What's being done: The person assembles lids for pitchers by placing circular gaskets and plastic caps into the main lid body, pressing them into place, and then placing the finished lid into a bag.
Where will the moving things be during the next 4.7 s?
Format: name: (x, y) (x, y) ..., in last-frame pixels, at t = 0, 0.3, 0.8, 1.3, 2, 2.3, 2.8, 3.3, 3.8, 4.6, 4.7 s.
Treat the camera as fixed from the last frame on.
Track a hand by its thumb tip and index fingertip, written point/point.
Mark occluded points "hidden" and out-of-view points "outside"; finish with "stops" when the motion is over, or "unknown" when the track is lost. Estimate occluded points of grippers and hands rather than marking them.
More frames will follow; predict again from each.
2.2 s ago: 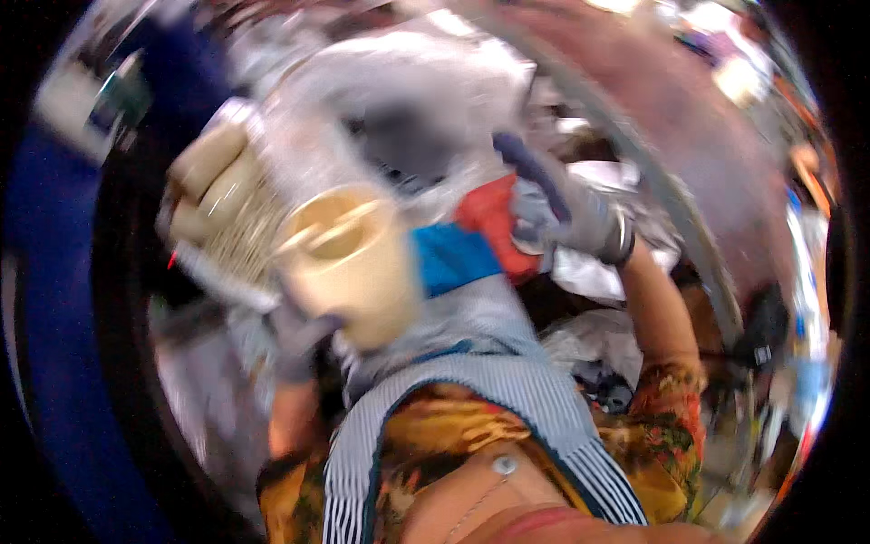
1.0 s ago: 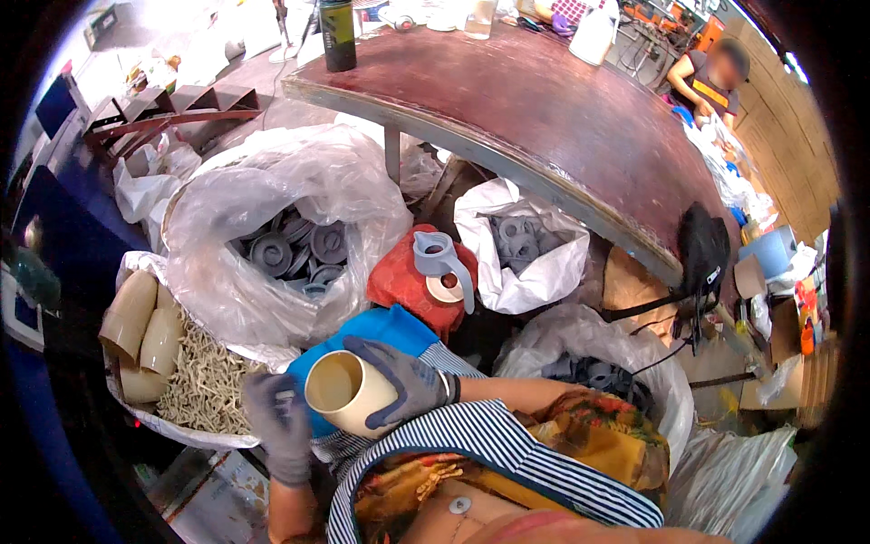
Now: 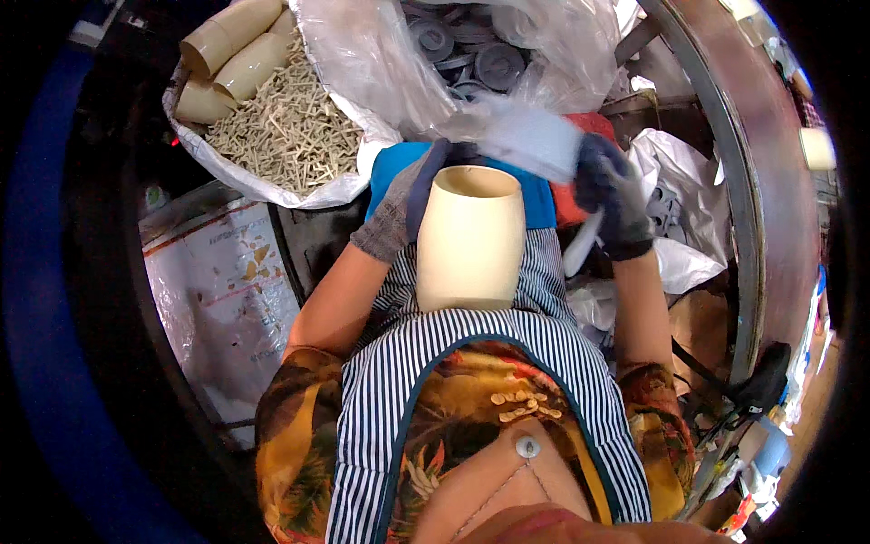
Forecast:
cream pitcher body: (470, 242) (473, 240) (475, 241) (476, 246) (475, 255) (474, 252) (581, 152) (595, 164) (594, 145) (422, 87) (424, 96)
grey pitcher top with handle: (530, 141) (490, 145) (492, 147) (497, 162) (486, 171) (486, 168) (584, 72) (622, 127) (627, 124) (357, 164) (364, 178)
cream ring-shaped tool: (604, 183) (604, 183) (604, 183) (604, 183) (604, 183) (604, 183) (630, 190) (726, 143) (670, 101) (589, 175) (589, 175)
left hand: (468, 174)/(476, 153) (437, 135)/(481, 152) (440, 128)/(487, 150) (461, 187)/(485, 155) (476, 177)/(474, 161) (464, 206)/(475, 165) (576, 113)/(552, 46) (609, 164)/(607, 89) (602, 143)/(605, 77) (329, 124)/(346, 107) (332, 132)/(351, 115)
right hand: (589, 148)/(574, 146) (540, 138)/(528, 139) (538, 141)/(528, 141) (539, 162)/(532, 148) (531, 167)/(527, 150) (528, 169)/(529, 148) (625, 188)/(640, 170) (750, 150)/(759, 127) (698, 94)/(694, 81) (520, 93)/(529, 75) (504, 78)/(510, 59)

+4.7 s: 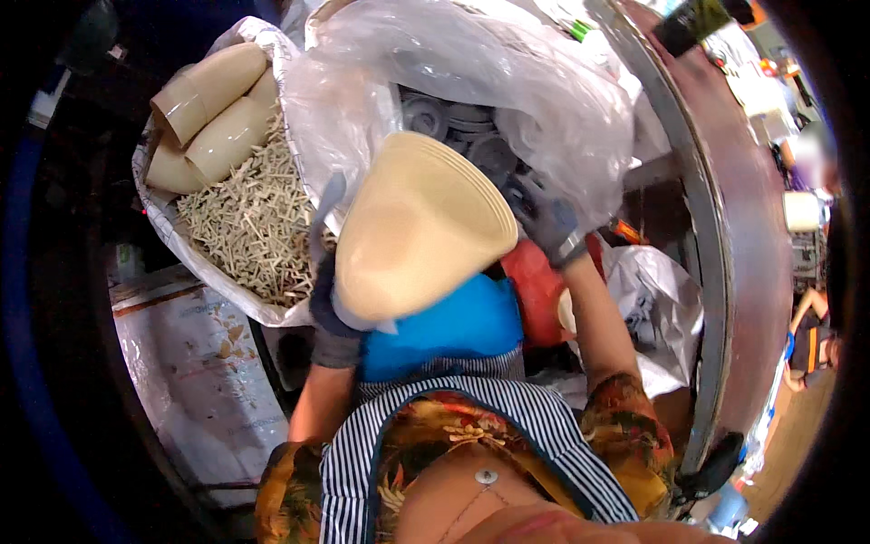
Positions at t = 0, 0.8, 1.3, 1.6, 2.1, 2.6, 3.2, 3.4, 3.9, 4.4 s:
cream pitcher body: (419, 228) (397, 233) (454, 310) (491, 402) (505, 441) (529, 440) (600, 519) (721, 470) hidden hidden
grey pitcher top with handle: (351, 313) (363, 319) (358, 353) (385, 411) (396, 429) (446, 461) (601, 481) hidden hidden hidden
grey round base cap: hidden (584, 265) (587, 295) (571, 360) (572, 413) (574, 407) hidden hidden hidden hidden
left hand: (318, 264)/(339, 241) (334, 275)/(346, 251) (378, 333)/(358, 302) (370, 367)/(377, 342) (380, 355)/(400, 334) (455, 480)/(470, 462) (583, 500)/(634, 465) (649, 527)/(742, 489) (442, 224)/(434, 196) (417, 202)/(410, 189)
right hand: (505, 211)/(515, 185) (568, 288)/(583, 261) (579, 304)/(593, 278) (579, 350)/(593, 311) (558, 422)/(589, 386) (524, 376)/(521, 340) (595, 471)/(641, 431) (720, 471)/(729, 454) (624, 389)/(639, 379) (535, 448)/(548, 453)

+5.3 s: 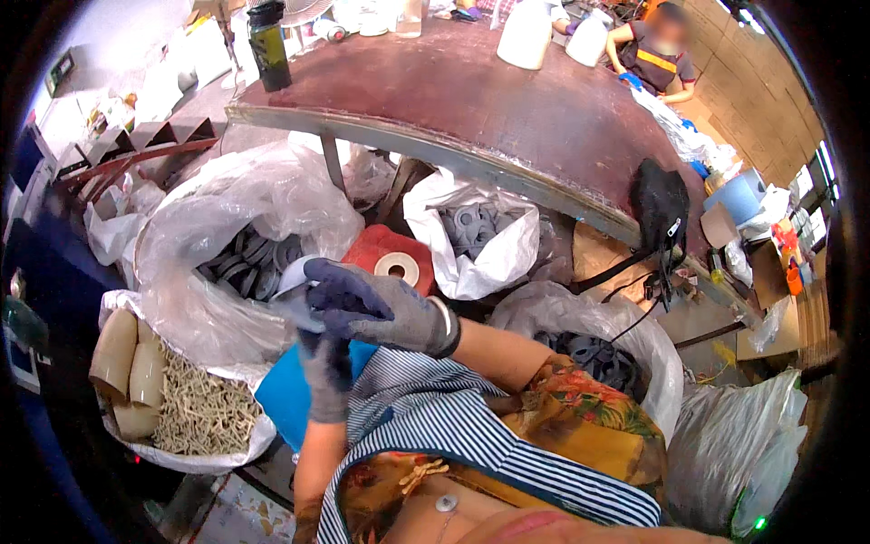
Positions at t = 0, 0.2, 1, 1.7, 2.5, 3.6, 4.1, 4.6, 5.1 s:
grey pitcher top with handle: (302, 288) (280, 303) (539, 108) (374, 258) (392, 290) (367, 275) stops
cream pitcher body: hidden hidden hidden hidden hidden (286, 442) (308, 417) (315, 453) (305, 421)
left hand: (334, 330)/(319, 300) (275, 340)/(287, 323) (266, 335)/(258, 330) (244, 338)/(238, 329) (257, 528)/(250, 539) (291, 489)/(266, 477) (356, 441)/(327, 406) (292, 456)/(279, 445) (218, 388)/(214, 362)
right hand: (338, 333)/(326, 265) (338, 345)/(333, 284) (542, 163)/(545, 156) (393, 279)/(406, 250) (376, 317)/(374, 285) (345, 462)/(265, 381) (362, 452)/(308, 375) (365, 466)/(293, 396) (348, 426)/(283, 363)

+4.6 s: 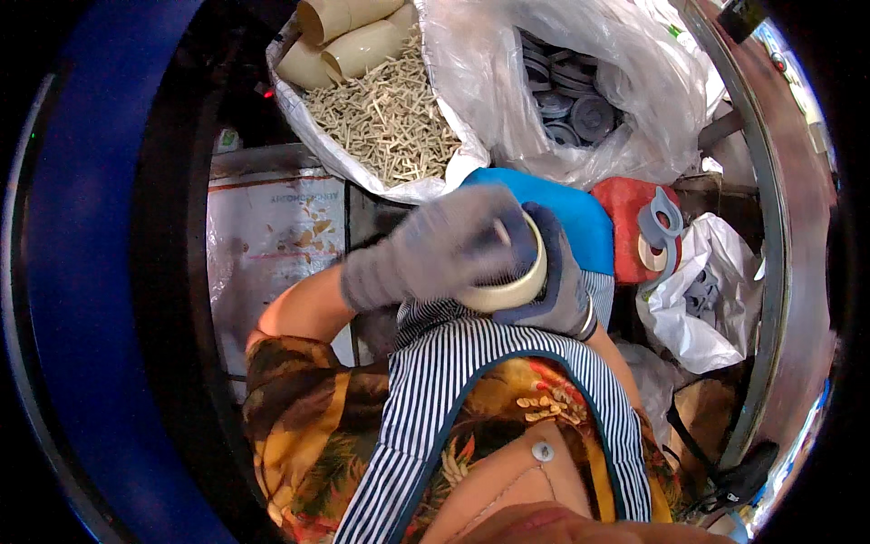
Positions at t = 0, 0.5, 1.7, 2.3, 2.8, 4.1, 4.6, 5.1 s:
cream ring-shaped tool: (652, 252) (652, 252) (652, 252) (652, 252) (652, 252) (791, 203) (692, 260) (648, 247)
grey pitcher top with handle: (661, 219) (661, 219) (572, 195) (573, 199) (565, 205) (682, 207) (572, 157) (399, 118)
cream pitcher body: (506, 269) (520, 236) (530, 271) (532, 270) (528, 276) (650, 232) (639, 191) (445, 93)
left hand: (523, 260)/(507, 233) (488, 121)/(496, 101) (526, 194)/(538, 195) (554, 182)/(563, 186) (539, 225)/(557, 199) (659, 239)/(674, 176) (719, 223)/(723, 176) (385, 116)/(372, 101)
right hand: (496, 317)/(535, 209) (552, 287)/(554, 179) (609, 208)/(600, 201) (602, 214)/(597, 205) (589, 219)/(592, 205) (759, 197)/(773, 188) (684, 252)/(708, 245) (582, 128)/(580, 107)

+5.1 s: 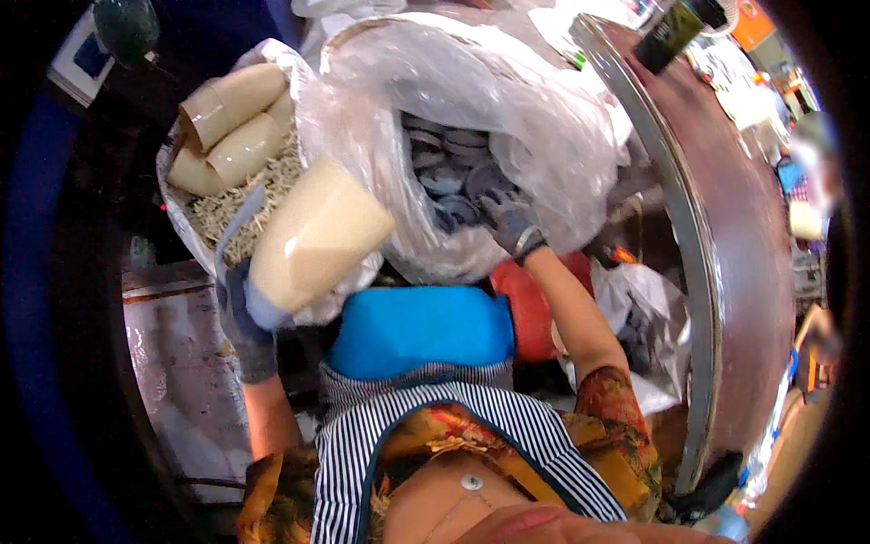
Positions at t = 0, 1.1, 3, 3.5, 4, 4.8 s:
grey pitcher top with handle: (265, 307) (364, 382) (762, 395) hidden hidden hidden
cream pitcher body: (319, 238) (436, 320) (682, 365) hidden hidden hidden
grey round base cap: (489, 186) (577, 305) hidden hidden hidden hidden
left hand: (260, 282)/(246, 261) (334, 335)/(350, 316) (556, 462)/(648, 430) (428, 274)/(426, 247) (435, 268)/(432, 247) (411, 259)/(406, 237)
right hand: (485, 221)/(482, 196) (565, 328)/(575, 300) (684, 452)/(701, 439) (665, 424)/(679, 405) (512, 452)/(520, 450) (555, 463)/(553, 460)

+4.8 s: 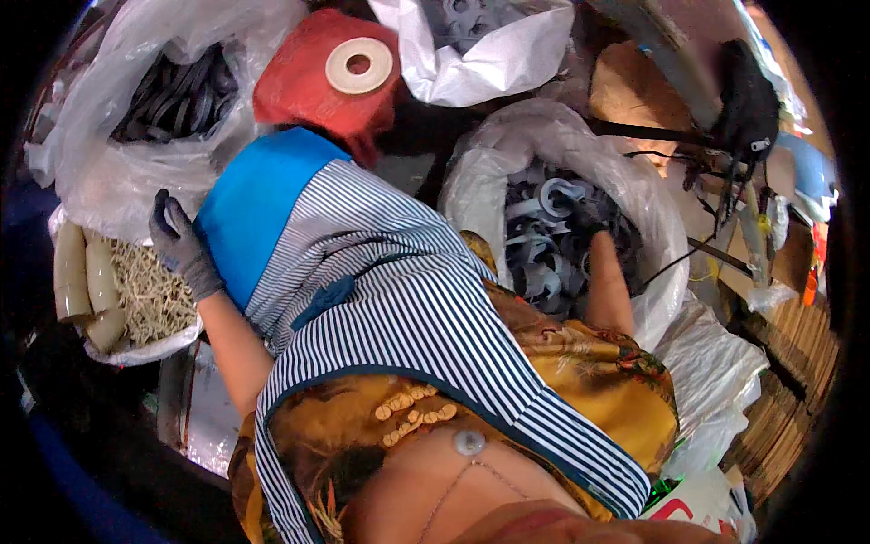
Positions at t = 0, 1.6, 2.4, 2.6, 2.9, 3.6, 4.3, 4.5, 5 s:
cream pitcher body: hidden hidden (192, 434) (219, 430) (245, 414) (212, 398) (193, 402) (195, 381) (231, 281)
left hand: (173, 201)/(163, 193) (179, 245)/(159, 241) (239, 414)/(261, 430) (214, 417)/(241, 443) (228, 381)/(222, 409) (220, 417)/(215, 426) (192, 424)/(158, 419) (178, 417)/(125, 396) (279, 302)/(250, 290)
right hand: (555, 200)/(554, 198) (204, 218)/(184, 201) (206, 153)/(204, 134) (214, 151)/(211, 135) (215, 154)/(209, 138) (198, 228)/(180, 220) (240, 359)/(156, 332) (263, 393)/(149, 329) (293, 334)/(233, 217)

